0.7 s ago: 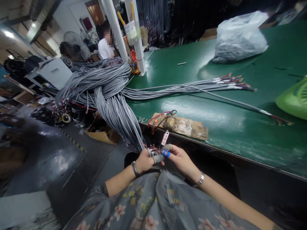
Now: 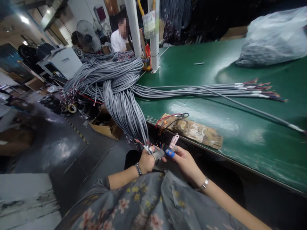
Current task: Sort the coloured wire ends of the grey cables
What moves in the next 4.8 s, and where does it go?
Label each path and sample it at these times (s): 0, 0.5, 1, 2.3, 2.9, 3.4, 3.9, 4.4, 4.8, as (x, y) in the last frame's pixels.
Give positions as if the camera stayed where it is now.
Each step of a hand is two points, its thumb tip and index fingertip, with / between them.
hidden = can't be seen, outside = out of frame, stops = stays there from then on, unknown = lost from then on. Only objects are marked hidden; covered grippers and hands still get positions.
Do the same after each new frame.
left hand: (163, 149)/(163, 157) (166, 151)/(163, 157) (172, 152)/(168, 157) (171, 152)/(167, 157) (168, 155)/(165, 159) (173, 151)/(168, 156) (169, 156)/(166, 160) (171, 150)/(167, 157) (171, 149)/(168, 157)
right hand: (166, 150)/(168, 154) (181, 140)/(172, 146) (179, 134)/(171, 143) (176, 134)/(168, 139) (176, 136)/(169, 141) (177, 135)/(167, 139) (177, 135)/(170, 139) (175, 137)/(169, 139) (176, 137)/(167, 139)

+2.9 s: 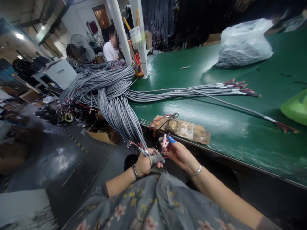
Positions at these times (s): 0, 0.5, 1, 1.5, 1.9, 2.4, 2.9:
left hand: (162, 155)/(161, 160) (166, 151)/(163, 157) (164, 156)/(162, 160) (165, 150)/(162, 158) (165, 149)/(163, 157) (165, 150)/(163, 158) (166, 149)/(163, 157)

